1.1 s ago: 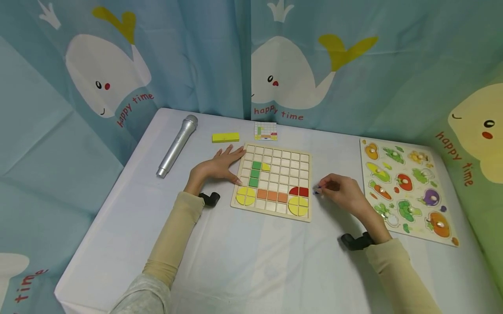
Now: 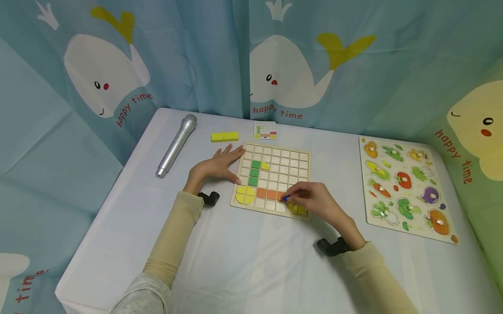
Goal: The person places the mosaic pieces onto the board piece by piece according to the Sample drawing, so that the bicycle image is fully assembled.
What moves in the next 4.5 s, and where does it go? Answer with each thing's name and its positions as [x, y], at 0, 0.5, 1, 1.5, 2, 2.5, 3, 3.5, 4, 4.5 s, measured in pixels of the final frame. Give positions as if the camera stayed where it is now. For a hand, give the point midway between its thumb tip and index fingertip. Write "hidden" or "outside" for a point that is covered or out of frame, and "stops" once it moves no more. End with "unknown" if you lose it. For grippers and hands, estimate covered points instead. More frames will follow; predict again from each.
blue semicircle mosaic piece: [284, 199] [274, 202] [267, 205] [267, 205] [266, 206] [269, 202] stops
right hand: [298, 198] [287, 202] [282, 204] [277, 208] [276, 208] [279, 206] [278, 209] [280, 208] [283, 202] [299, 192]

